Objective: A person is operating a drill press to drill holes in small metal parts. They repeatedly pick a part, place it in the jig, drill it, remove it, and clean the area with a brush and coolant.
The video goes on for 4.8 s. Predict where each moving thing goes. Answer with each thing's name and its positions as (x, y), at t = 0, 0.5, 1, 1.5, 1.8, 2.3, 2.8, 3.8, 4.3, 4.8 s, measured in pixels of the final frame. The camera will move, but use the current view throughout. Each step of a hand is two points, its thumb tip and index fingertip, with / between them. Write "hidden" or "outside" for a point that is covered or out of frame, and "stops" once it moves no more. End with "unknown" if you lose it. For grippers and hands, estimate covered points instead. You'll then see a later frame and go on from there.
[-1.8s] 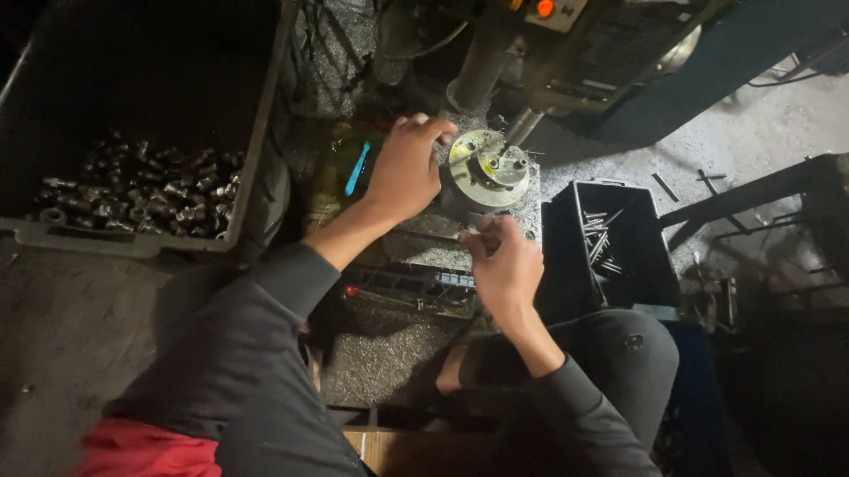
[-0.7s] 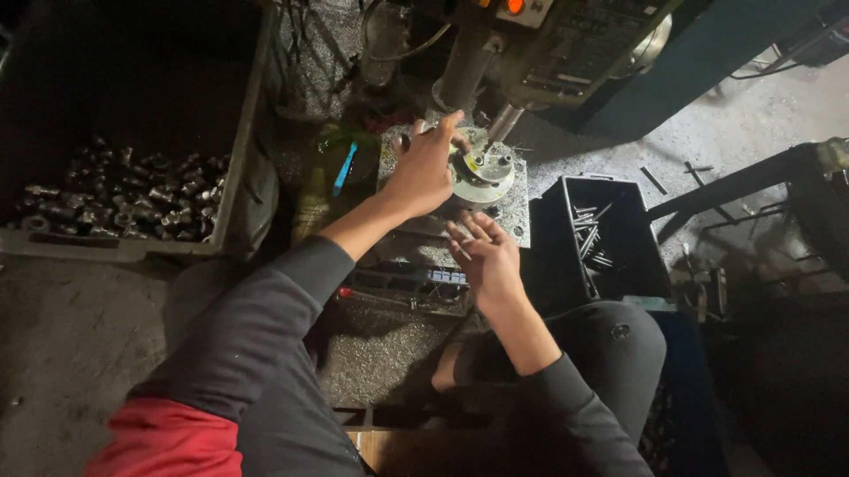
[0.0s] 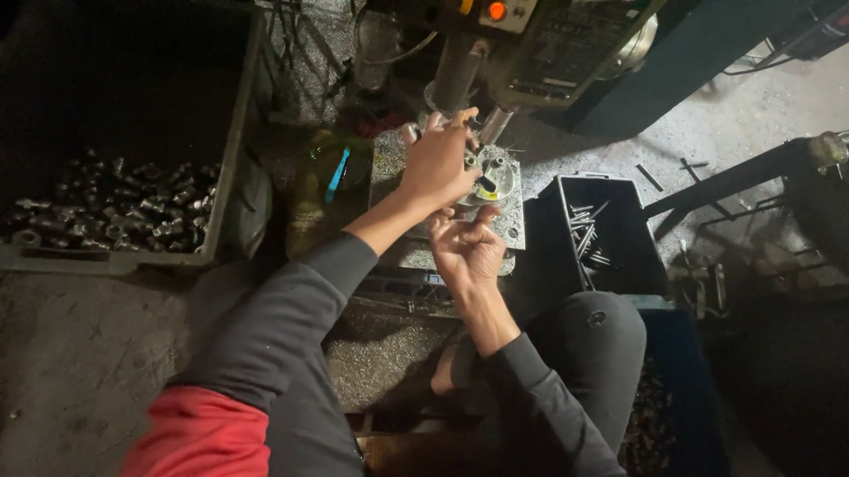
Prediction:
small metal part: (472, 143) (457, 153) (659, 289) hidden hidden hidden hidden hidden hidden hidden
left hand: (479, 172)/(471, 152) (459, 159)/(448, 107) (654, 300)/(675, 227) (411, 192)/(415, 165) (379, 173)/(375, 142) (380, 171)/(372, 149) (385, 180)/(378, 160) (371, 166)/(366, 149) (148, 145)/(135, 129) (159, 137)/(124, 135)
right hand: (461, 233)/(493, 211) (469, 226)/(494, 209) (442, 221)/(438, 230) (481, 188)/(493, 161) (457, 187)/(476, 169) (456, 198)/(484, 159) (456, 194)/(475, 160) (469, 180)/(489, 143) (571, 151)/(561, 145) (570, 157)/(582, 165)

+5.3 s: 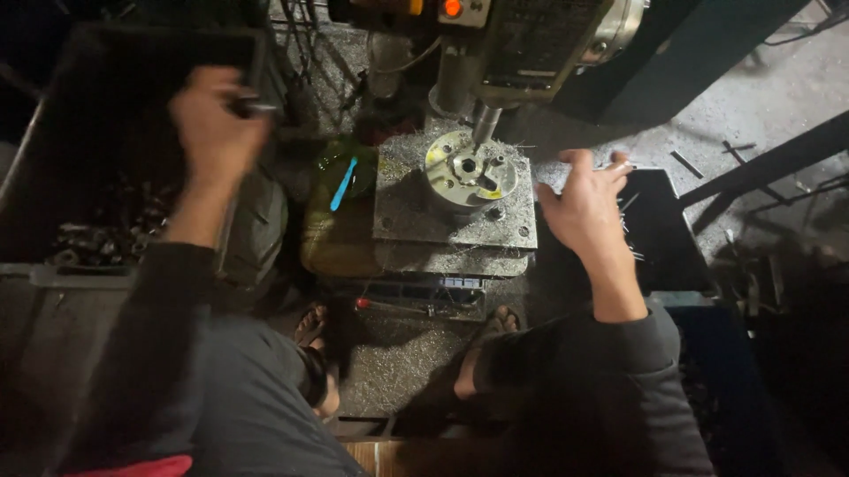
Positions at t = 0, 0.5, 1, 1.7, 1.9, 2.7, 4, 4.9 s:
small metal part: (255, 106) (479, 155) (481, 159) (481, 156) (479, 160) (481, 166) stops
curved metal jig latch: (491, 180) (513, 181) (506, 178) (506, 178) (506, 178) (506, 178) (488, 170) (491, 164)
left hand: (258, 111)/(238, 76) (479, 165)/(470, 87) (472, 159)/(488, 111) (473, 163)/(489, 108) (473, 164)/(476, 147) (467, 158)/(481, 141) (387, 135)/(393, 103) (350, 219)/(338, 185)
right hand: (539, 189)/(567, 158) (530, 200)/(535, 169) (531, 193)/(529, 171) (534, 189)/(530, 171) (531, 191)/(527, 172) (527, 194)/(528, 174) (493, 193)/(525, 159) (504, 168)/(529, 157)

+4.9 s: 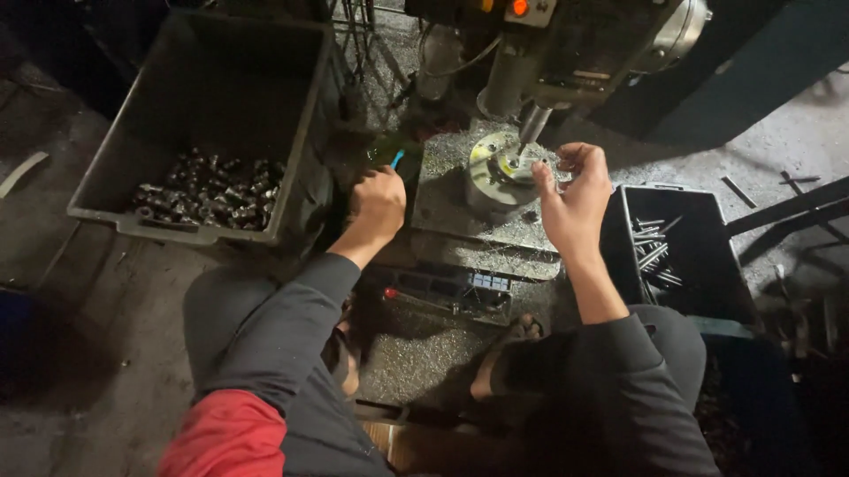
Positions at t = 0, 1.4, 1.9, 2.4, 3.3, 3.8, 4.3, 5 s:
blue toothbrush: (394, 163) (460, 162) (497, 175) (497, 169) (392, 133) (397, 151) (402, 164) (402, 164)
drill press feed handle: hidden hidden hidden (699, 87) (656, 96) stops
left hand: (387, 204)/(380, 172) (441, 199)/(447, 170) (479, 208)/(492, 174) (475, 208)/(491, 167) (379, 173)/(369, 125) (391, 180)/(373, 133) (388, 101)/(363, 90) (406, 104)/(379, 74)

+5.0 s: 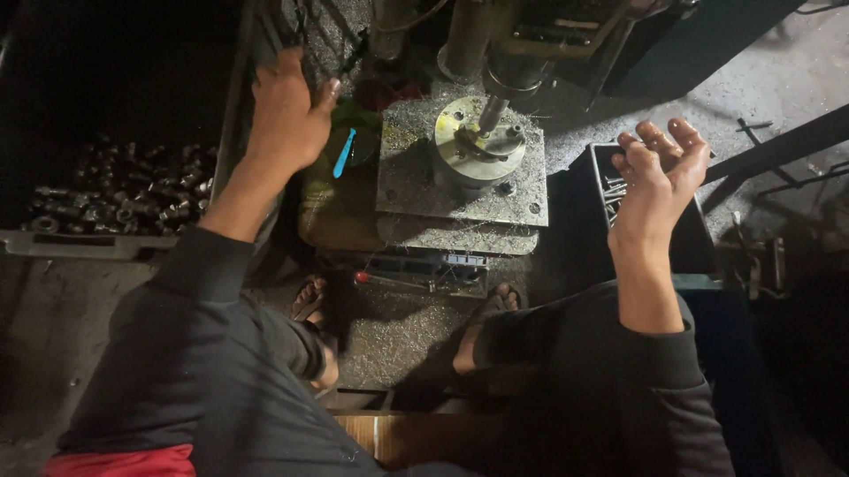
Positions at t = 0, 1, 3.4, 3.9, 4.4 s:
left hand: (336, 86)/(300, 50) (340, 97)/(302, 58) (341, 117)/(306, 68) (351, 126)/(306, 72) (361, 129)/(323, 76)
right hand: (640, 147)/(674, 126) (819, 202)/(803, 155) unknown

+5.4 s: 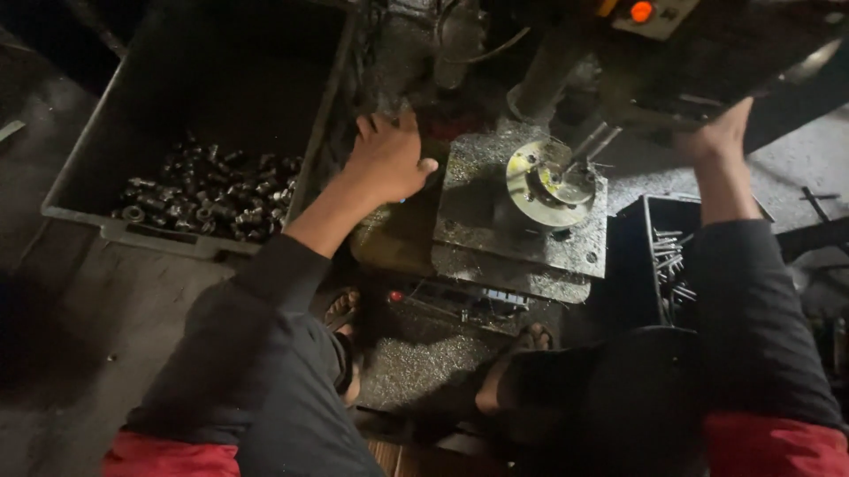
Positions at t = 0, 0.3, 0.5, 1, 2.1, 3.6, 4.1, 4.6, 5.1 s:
small metal part: hidden hidden hidden hidden hidden (545, 195) outside hidden hidden
left hand: (432, 165)/(402, 117) (440, 164)/(411, 120) (442, 168)/(416, 123) (441, 171)/(417, 130) (503, 190)/(532, 139) (552, 214)/(557, 197) (365, 119)/(360, 94) (252, 166)/(242, 162) (255, 163)/(242, 166)
right hand: (619, 131)/(636, 102) (621, 198)/(623, 167) (593, 240)/(576, 199) (600, 219)/(589, 177) (626, 180)/(667, 160) (572, 239)/(529, 234) outside (604, 291)/(593, 229) (584, 190)/(629, 145)

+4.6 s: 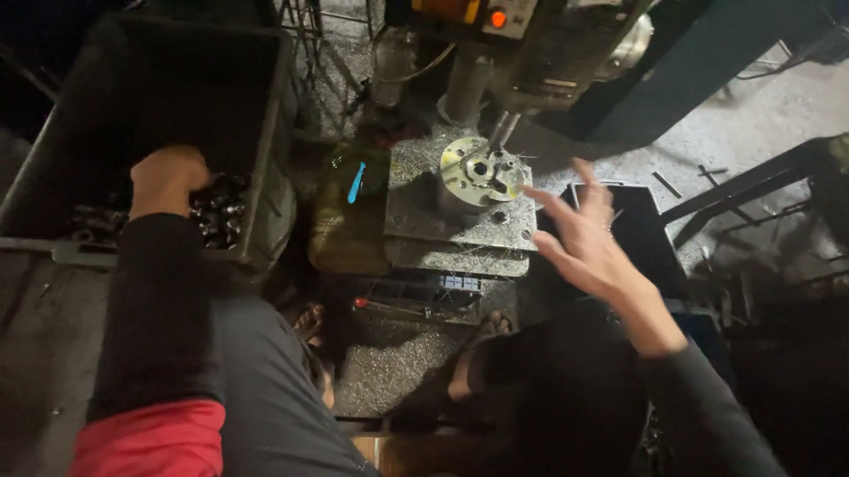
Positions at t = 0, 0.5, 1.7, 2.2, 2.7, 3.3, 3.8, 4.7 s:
left hand: (204, 182)/(193, 180) (207, 178)/(194, 182) (214, 188)/(201, 177) (227, 163)/(222, 169) (229, 159)/(230, 162) (224, 160)/(225, 161) (218, 156)/(225, 157) (412, 113)/(410, 89)
right hand: (534, 239)/(521, 193) (512, 165)/(542, 124) (520, 168)/(531, 166) (518, 179)/(527, 173) (516, 187)/(519, 178) (523, 183)/(526, 176) (525, 180)/(530, 179) (522, 179)/(529, 182)

